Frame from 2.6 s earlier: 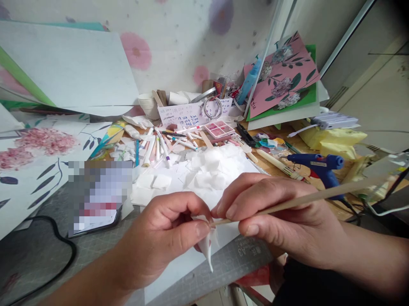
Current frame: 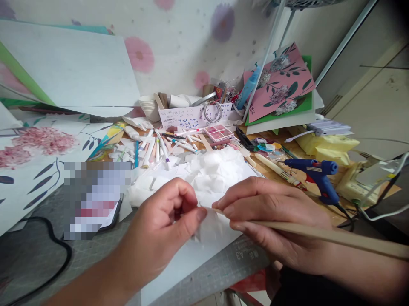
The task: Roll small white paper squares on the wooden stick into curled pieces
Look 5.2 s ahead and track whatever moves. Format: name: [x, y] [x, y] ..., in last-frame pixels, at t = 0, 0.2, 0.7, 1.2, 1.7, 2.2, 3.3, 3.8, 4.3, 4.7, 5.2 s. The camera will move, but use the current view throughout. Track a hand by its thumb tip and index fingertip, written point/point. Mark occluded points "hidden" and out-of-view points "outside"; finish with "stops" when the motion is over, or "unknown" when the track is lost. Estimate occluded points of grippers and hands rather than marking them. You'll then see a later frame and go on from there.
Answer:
long thin wooden stick: [316, 234] [320, 237] [287, 264] [281, 173] [272, 159] [259, 169] [286, 197] [286, 195] [287, 198] [301, 211] [301, 209]
small white paper square: [206, 223] [198, 243] [203, 241] [198, 237] [198, 226] [202, 225] [207, 217] [209, 217] [210, 218] [215, 218] [215, 218]
thin white tissue layer: [219, 221] [220, 219] [218, 209] [216, 200] [225, 174] hidden hidden hidden hidden hidden hidden
left hand: [207, 209]/[196, 215] [207, 212]/[201, 241] [212, 215]/[210, 224] [206, 212]/[201, 225] [205, 210]/[200, 223] [203, 206]/[210, 204] [212, 210]/[210, 211] [213, 214]/[211, 215] [212, 213]/[211, 216] [213, 214]/[211, 216] [219, 217]/[211, 217]
right hand: [237, 228]/[221, 228] [238, 227]/[223, 227] [233, 261]/[216, 240] [238, 182]/[233, 182] [239, 167]/[240, 173] [226, 184]/[226, 188] [232, 219]/[225, 216] [233, 218]/[225, 218] [232, 219]/[225, 219] [232, 226]/[221, 229] [232, 224]/[224, 227]

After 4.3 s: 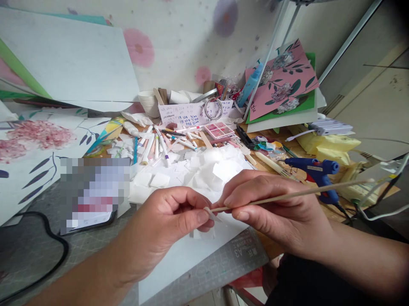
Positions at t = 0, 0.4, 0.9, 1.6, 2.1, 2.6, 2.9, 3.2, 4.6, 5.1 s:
long thin wooden stick: [291, 196] [305, 209] [305, 208] [301, 207] [289, 212] [281, 182] [274, 152] [265, 153] [313, 214] [314, 221]
small white paper square: [210, 216] [215, 215] [215, 215] [208, 214] [208, 210] [206, 207] [200, 205] [199, 216] [205, 223] [204, 219]
thin white tissue layer: hidden hidden hidden hidden hidden [219, 195] [225, 169] [223, 170] hidden hidden
left hand: [212, 211]/[210, 213] [213, 211]/[211, 213] [218, 214]/[211, 215] [203, 203]/[191, 226] [206, 208]/[207, 223] [203, 201]/[203, 218] [199, 194]/[193, 214] [197, 206]/[176, 228] [210, 209]/[206, 213] [212, 214]/[202, 209]
right hand: [233, 216]/[226, 216] [232, 223]/[221, 227] [232, 221]/[224, 225] [229, 213]/[221, 214] [224, 215]/[214, 214] [232, 190]/[224, 191] [240, 160]/[239, 167] [237, 160]/[236, 166] [245, 226]/[227, 227] [234, 227]/[223, 227]

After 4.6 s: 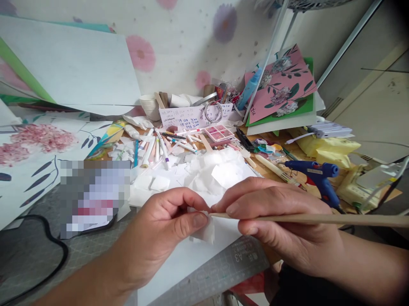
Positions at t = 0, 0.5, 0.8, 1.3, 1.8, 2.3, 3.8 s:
long thin wooden stick: [310, 218] [311, 225] [312, 216] [278, 183] [290, 159] [305, 171] [316, 190]
small white paper square: [204, 227] [203, 223] [204, 219] [211, 210] [237, 179] [245, 194] [220, 214]
left hand: [210, 213]/[206, 217] [212, 218]/[202, 213] [214, 215]/[204, 209] [194, 212]/[205, 225] [193, 182]/[193, 186] [213, 180]/[209, 166] [229, 208]/[224, 215]
right hand: [243, 231]/[226, 231] [232, 231]/[222, 231] [232, 227]/[223, 226] [232, 202]/[226, 209] [255, 166]/[252, 172] [265, 184]/[260, 193] [255, 210]/[252, 214]

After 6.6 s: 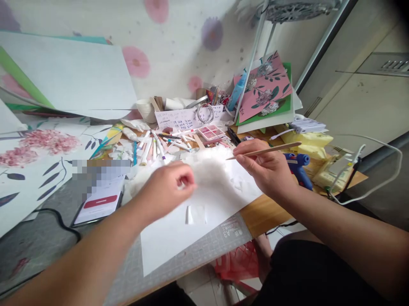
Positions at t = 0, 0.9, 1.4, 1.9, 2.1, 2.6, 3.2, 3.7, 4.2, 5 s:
long thin wooden stick: [264, 151] [260, 166] [256, 166] [261, 166] [263, 166] [266, 168] [262, 167] [272, 166] [278, 167] [283, 176]
small white paper square: [196, 214] [203, 198] [202, 191] [202, 200] [203, 199] [202, 198] [202, 192] [201, 194] [204, 198] [203, 198]
left hand: [192, 188]/[194, 188] [218, 204]/[203, 197] [216, 195]/[212, 186] [211, 196]/[204, 199] [212, 196]/[207, 200] [213, 199]/[209, 198] [212, 193]/[209, 202] [210, 192]/[210, 195] [212, 195]/[212, 201] [213, 196]/[210, 202]
right hand: [237, 157]/[235, 162] [232, 184]/[229, 187] [224, 184]/[221, 188] [230, 185]/[228, 185] [231, 188]/[227, 187] [231, 189]/[226, 188] [227, 185]/[224, 187] [235, 189]/[228, 185] [239, 189]/[232, 188] [239, 198]/[230, 200]

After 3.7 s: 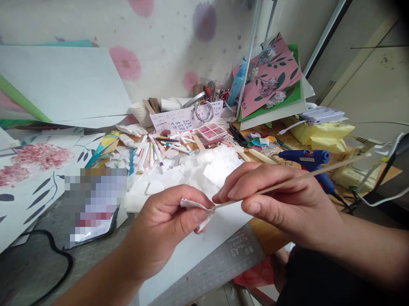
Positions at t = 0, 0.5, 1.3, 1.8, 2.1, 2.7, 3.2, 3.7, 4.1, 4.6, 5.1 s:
long thin wooden stick: [291, 181] [302, 184] [311, 198] [312, 198] [311, 207] [298, 215] [266, 156] [260, 143] [271, 177] [280, 179] [282, 182]
small white paper square: [199, 212] [202, 217] [201, 216] [209, 209] [207, 204] [206, 203] [205, 195] [196, 204] [202, 206] [205, 212] [207, 215]
thin white tissue layer: hidden hidden hidden hidden hidden hidden [217, 177] [221, 160] hidden hidden hidden
left hand: [208, 210]/[208, 215] [211, 215]/[212, 223] [212, 216]/[209, 222] [213, 210]/[204, 201] [198, 200]/[196, 223] [205, 204]/[203, 218] [200, 199]/[199, 215] [196, 202]/[182, 219] [203, 210]/[199, 221] [210, 214]/[194, 212] [211, 216]/[195, 215]
right hand: [240, 213]/[229, 209] [245, 215]/[235, 214] [245, 229]/[233, 233] [239, 218]/[230, 223] [234, 216]/[225, 220] [229, 214]/[218, 219] [231, 166]/[228, 171] [234, 151]/[232, 155] [228, 197]/[225, 202] [229, 208]/[223, 209] [234, 211]/[228, 212]

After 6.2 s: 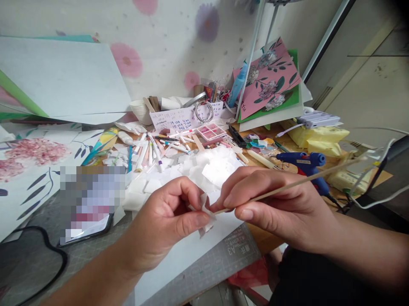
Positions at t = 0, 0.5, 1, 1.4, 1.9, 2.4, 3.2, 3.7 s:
long thin wooden stick: [288, 186] [293, 190] [287, 187] [288, 185] [267, 176] [257, 153] [263, 143] [273, 171]
small white paper square: [206, 212] [205, 209] [206, 208] [207, 208] [210, 199] [199, 195] [187, 200] [197, 209]
thin white tissue layer: hidden hidden hidden hidden hidden [218, 181] [222, 164] hidden
left hand: [212, 216]/[196, 211] [211, 212]/[194, 211] [212, 210]/[196, 209] [212, 212]/[197, 212] [221, 222]/[210, 208] [193, 190]/[192, 202] [188, 192]/[184, 206] [209, 204]/[197, 193]
right hand: [235, 217]/[230, 221] [231, 216]/[226, 218] [231, 214]/[226, 218] [233, 214]/[229, 218] [224, 203]/[218, 210] [231, 170]/[233, 177] [233, 154]/[234, 157] [230, 194]/[225, 198]

